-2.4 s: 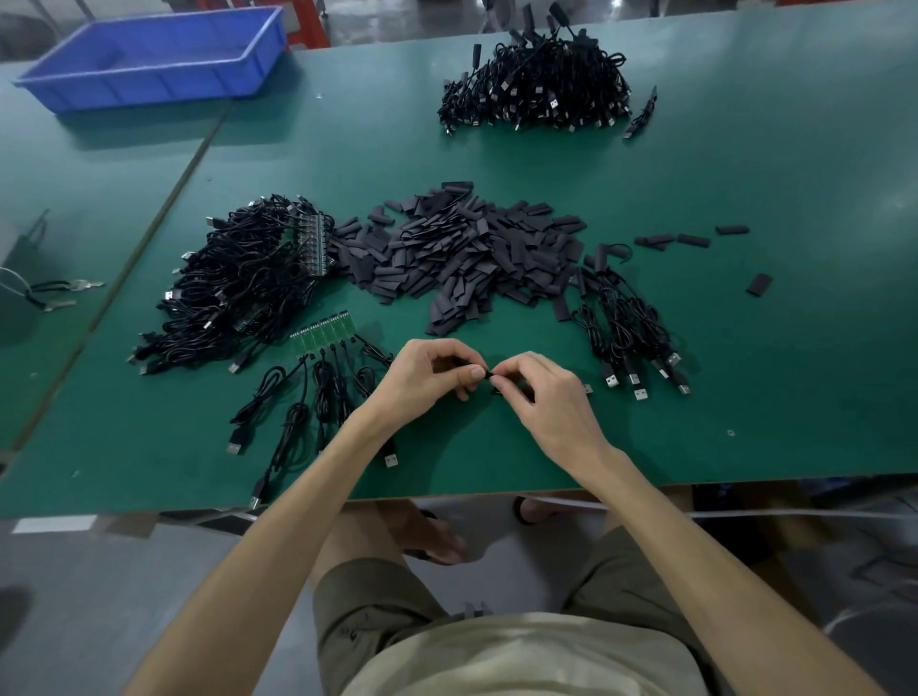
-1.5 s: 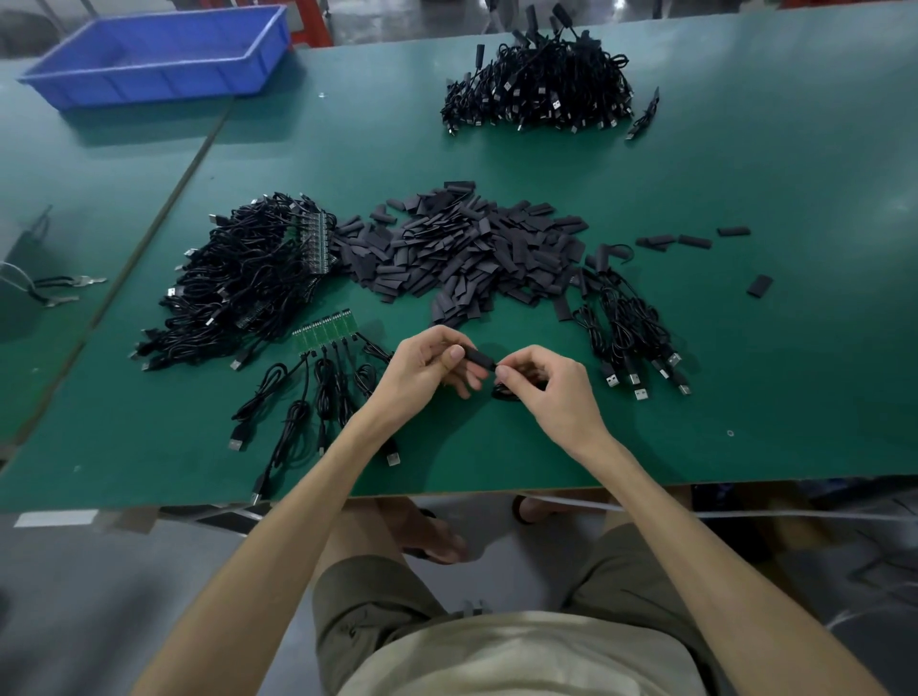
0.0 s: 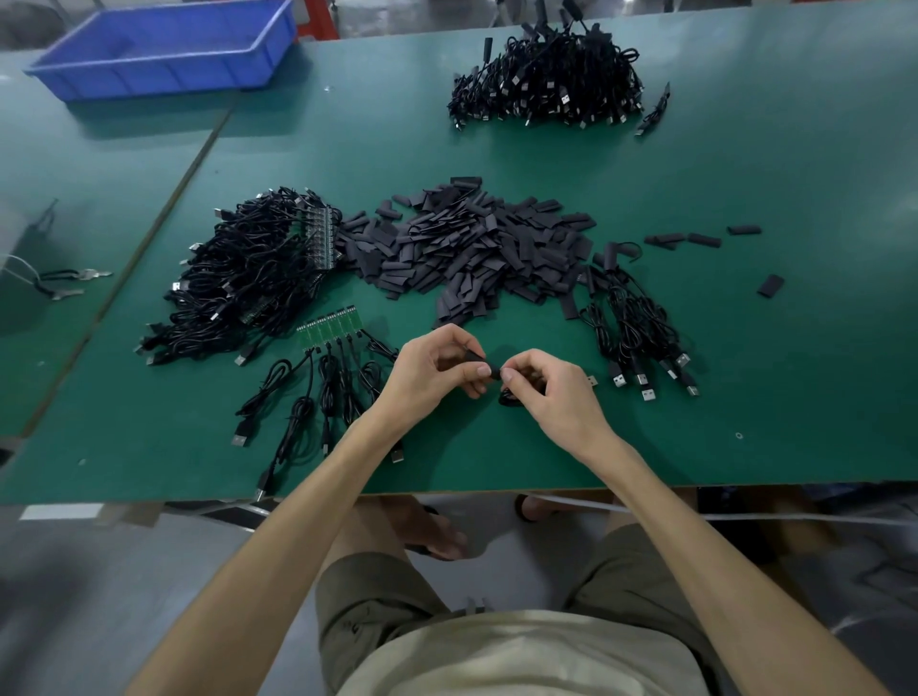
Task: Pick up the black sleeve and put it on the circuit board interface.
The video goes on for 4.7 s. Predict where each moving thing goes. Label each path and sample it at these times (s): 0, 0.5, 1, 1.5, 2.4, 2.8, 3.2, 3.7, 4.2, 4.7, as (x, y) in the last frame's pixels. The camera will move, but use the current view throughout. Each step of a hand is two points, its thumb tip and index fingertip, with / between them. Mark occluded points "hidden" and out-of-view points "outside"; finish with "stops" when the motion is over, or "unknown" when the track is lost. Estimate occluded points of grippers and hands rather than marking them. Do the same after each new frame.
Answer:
green circuit board strip with black cables: (324, 385) (324, 385) (324, 385) (324, 385) (324, 385) (324, 385) (324, 385) (343, 387) (382, 400) (418, 407)
black USB cable with circuit board: (525, 390) (526, 390) (524, 392) (523, 393) (523, 396) (524, 399) (523, 395) (620, 325) hidden hidden
black USB cable with circuit board: hidden hidden hidden hidden hidden hidden hidden (400, 368) (452, 406) (475, 419)
flat black sleeve: (480, 363) (481, 363) (481, 366) (489, 370) (492, 371) (492, 374) (492, 374) (604, 244) hidden hidden
left hand: (488, 365)/(477, 358) (483, 362)/(476, 357) (485, 372)/(489, 360) (482, 365)/(488, 363) (484, 369)/(490, 363) (483, 374)/(489, 365) (484, 367)/(487, 351) (348, 307)/(337, 292) (433, 329)/(434, 323) (466, 341)/(468, 332)
right hand: (504, 372)/(504, 376) (503, 381)/(504, 378) (502, 379)/(502, 380) (503, 379)/(500, 381) (502, 382)/(501, 383) (501, 385)/(501, 386) (503, 379)/(502, 383) (619, 264)/(616, 265) (540, 306)/(544, 293) (477, 351)/(484, 352)

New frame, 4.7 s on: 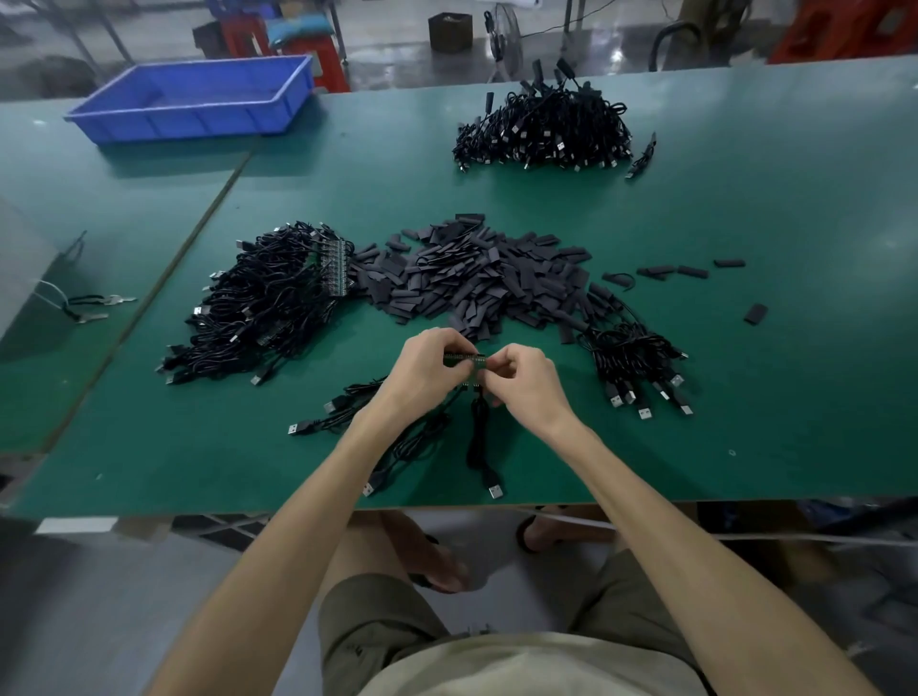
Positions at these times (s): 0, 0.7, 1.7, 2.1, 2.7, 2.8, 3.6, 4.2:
green circuit board strip with black cables: (423, 423) (375, 404) (365, 390) stops
black USB cable with circuit board: (478, 438) (471, 435) (512, 413) stops
flat black sleeve: hidden hidden hidden hidden (479, 318) (496, 332) (486, 335) (485, 342)
left hand: (469, 362)/(471, 354) (454, 354)/(459, 344) (457, 309)/(460, 313) (479, 307)/(464, 308) (475, 308)/(469, 315) (490, 323)/(483, 330) (477, 330)/(482, 327) (481, 335)/(488, 335)
right hand: (479, 372)/(486, 373) (477, 368)/(482, 370) (509, 354)/(515, 350) (506, 353)/(511, 352) (507, 356)/(511, 354) (508, 354)/(512, 351) (505, 358)/(511, 354) (503, 363)/(506, 361)

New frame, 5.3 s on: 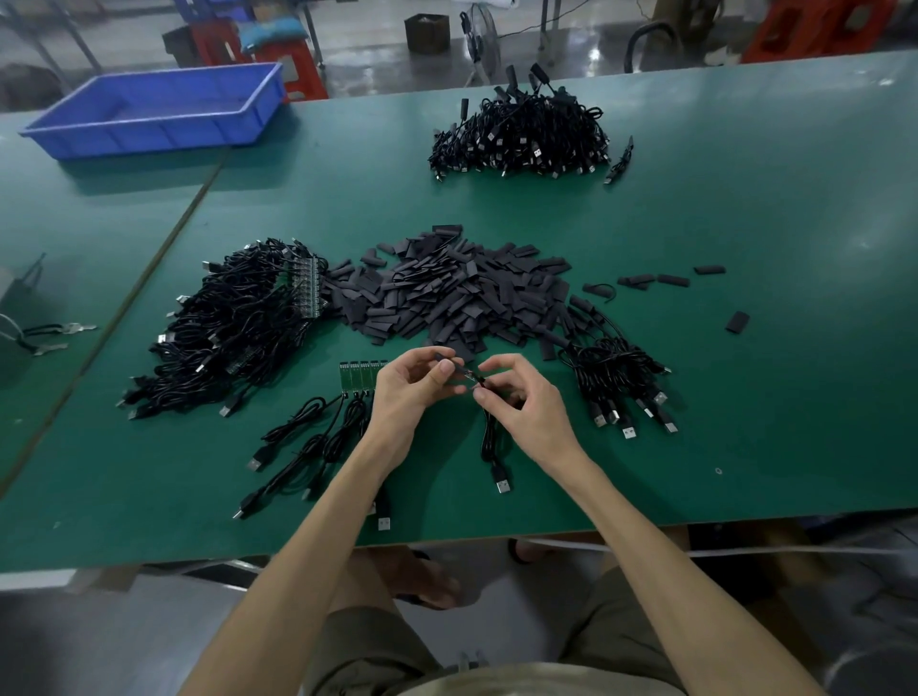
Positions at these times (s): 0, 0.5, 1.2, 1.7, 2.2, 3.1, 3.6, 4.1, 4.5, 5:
black USB cable with circuit board: (493, 438) (500, 441) (512, 434) (518, 438) (518, 440) stops
flat black sleeve: (462, 366) (464, 373) (467, 373) (471, 379) (471, 389) stops
left hand: (450, 365)/(453, 358) (458, 372)/(459, 366) (459, 372)/(459, 368) (464, 377)/(463, 372) (462, 388)/(468, 384) (464, 391)/(469, 384) (472, 394)/(466, 391) (476, 395)/(476, 393) stops
right hand: (475, 392)/(482, 374) (478, 398)/(475, 387) (488, 390)/(487, 381) (488, 393)/(486, 389) stops

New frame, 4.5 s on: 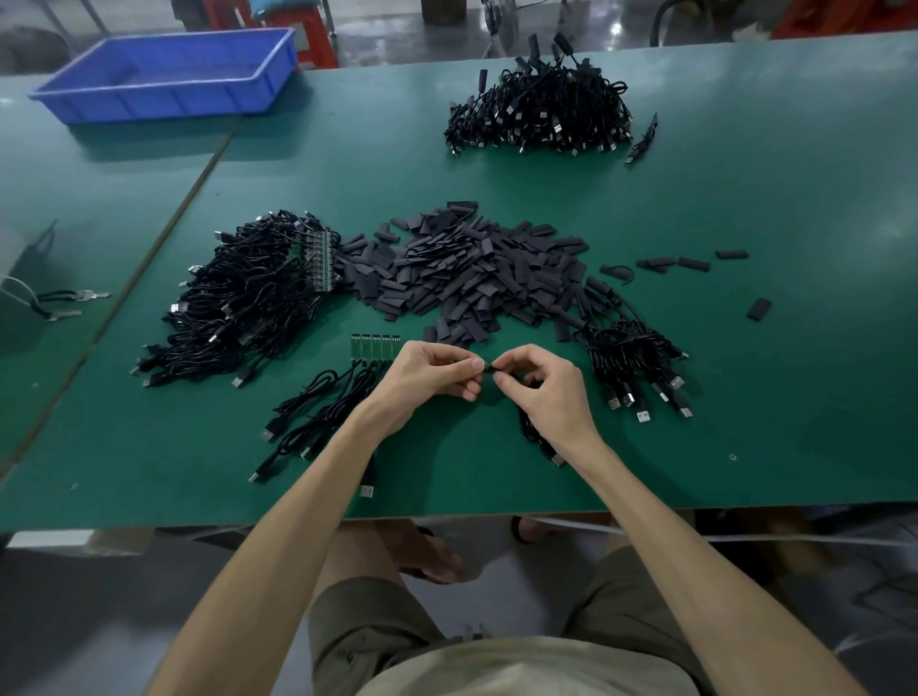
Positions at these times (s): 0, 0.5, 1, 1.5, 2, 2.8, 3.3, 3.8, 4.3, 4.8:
green circuit board strip with black cables: (344, 397) (344, 397) (344, 397) (344, 397) (344, 397) (389, 400) (421, 417) (424, 425) (394, 419) (338, 388)
black USB cable with circuit board: (529, 425) (531, 423) (529, 422) (529, 422) (529, 421) (610, 374) hidden hidden hidden hidden
black USB cable with circuit board: hidden hidden hidden hidden hidden hidden hidden hidden (447, 428) (508, 435)
flat black sleeve: (486, 367) (486, 369) (486, 365) (486, 364) (490, 345) (567, 335) stops
left hand: (482, 364)/(485, 367) (484, 368)/(487, 371) (481, 362)/(485, 367) (481, 360)/(484, 365) (464, 344)/(474, 351) (440, 339)/(434, 333) (475, 361)/(468, 350) (476, 367)/(469, 359) (450, 355)/(444, 347) (438, 333)/(457, 306)
right hand: (498, 377)/(498, 369) (497, 377)/(496, 371) (499, 373)/(499, 368) (498, 372)/(499, 367) (506, 359)/(507, 355) (574, 307)/(583, 284) (478, 377)/(477, 379) (482, 382)/(487, 387) (495, 373)/(493, 383) (523, 353)/(506, 356)

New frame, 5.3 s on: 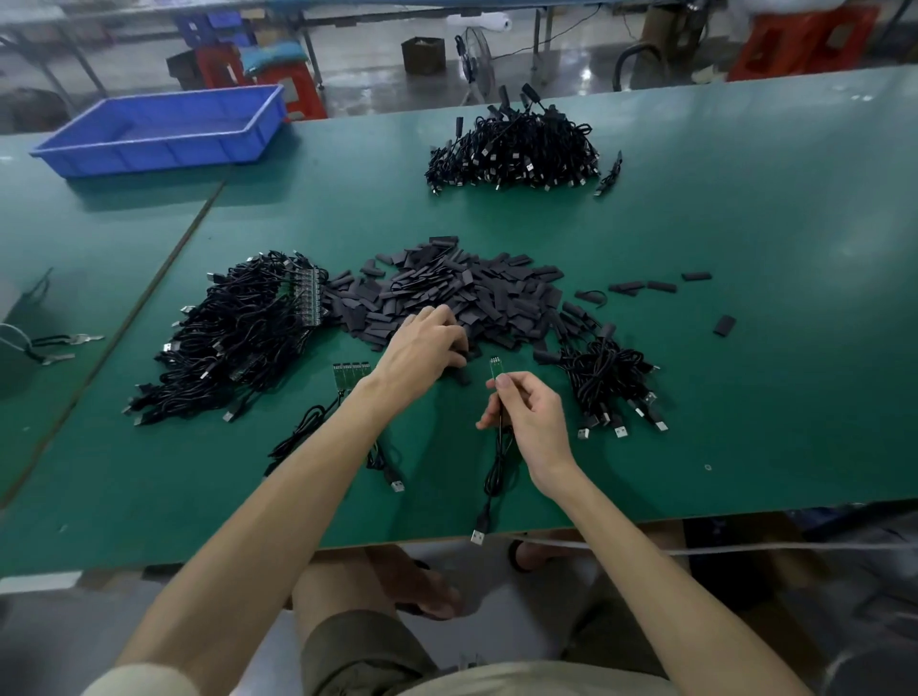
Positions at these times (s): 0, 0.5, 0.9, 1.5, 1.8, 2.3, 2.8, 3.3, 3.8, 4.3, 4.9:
black USB cable with circuit board: (499, 462) (503, 469) (515, 473) (518, 480) (520, 479) (523, 481) (523, 478) stops
flat black sleeve: hidden (441, 371) (448, 378) (460, 396) (460, 399) (449, 410) (454, 403) (461, 401) (464, 404) (468, 399) (455, 409)
left hand: (465, 360)/(461, 345) (445, 382)/(451, 372) (449, 384)/(455, 378) (459, 396)/(465, 385) (447, 401)/(453, 399) (440, 399)/(443, 416) (451, 414)/(462, 404) (461, 409)/(468, 396) (460, 412)/(471, 403) (456, 411)/(467, 388) (458, 415)/(472, 405)
right hand: (499, 379)/(488, 389) (487, 387)/(488, 388) (486, 390)/(490, 402) (478, 395)/(480, 406) (475, 407)/(471, 400) (466, 415)/(467, 408) (472, 407)/(472, 405) (476, 405)/(474, 403) (477, 408)/(477, 405) (482, 402)/(480, 400) (478, 411)/(479, 408)

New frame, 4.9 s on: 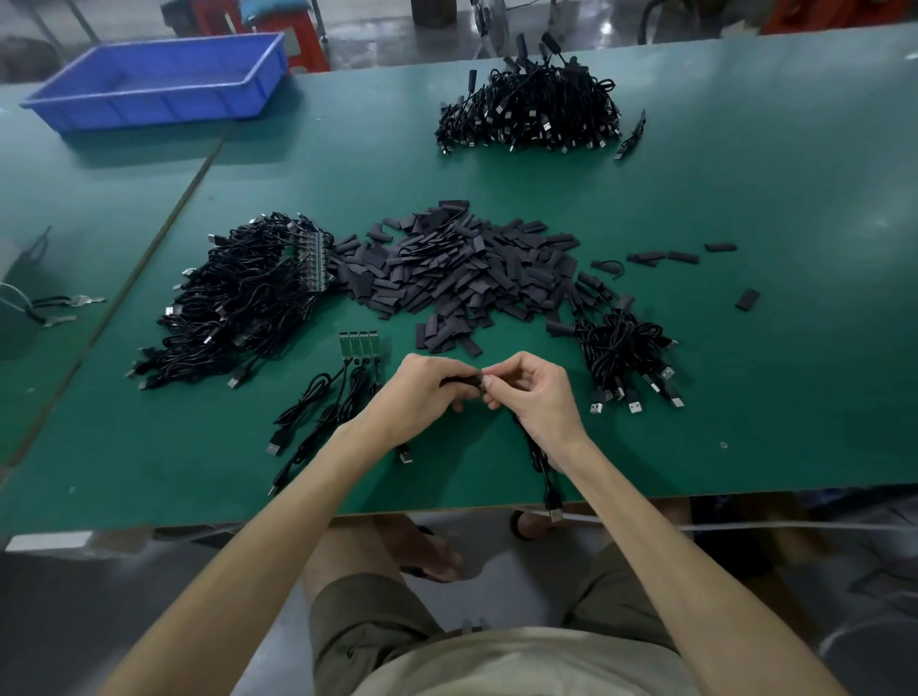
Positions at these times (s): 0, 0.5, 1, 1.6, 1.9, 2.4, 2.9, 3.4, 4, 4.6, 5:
left hand: (467, 386)/(480, 376) (465, 379)/(477, 365) (468, 384)/(477, 369) (466, 383)/(472, 367) (467, 385)/(476, 372) (463, 381)/(469, 374) (467, 388)/(473, 380) (462, 392)/(461, 386) stops
right hand: (487, 382)/(488, 380) (488, 378)/(488, 375) (488, 379)/(486, 376) (484, 379)/(484, 375) (480, 382)/(481, 377) (484, 377)/(480, 373) (480, 380)/(480, 376) (477, 381)/(477, 389) stops

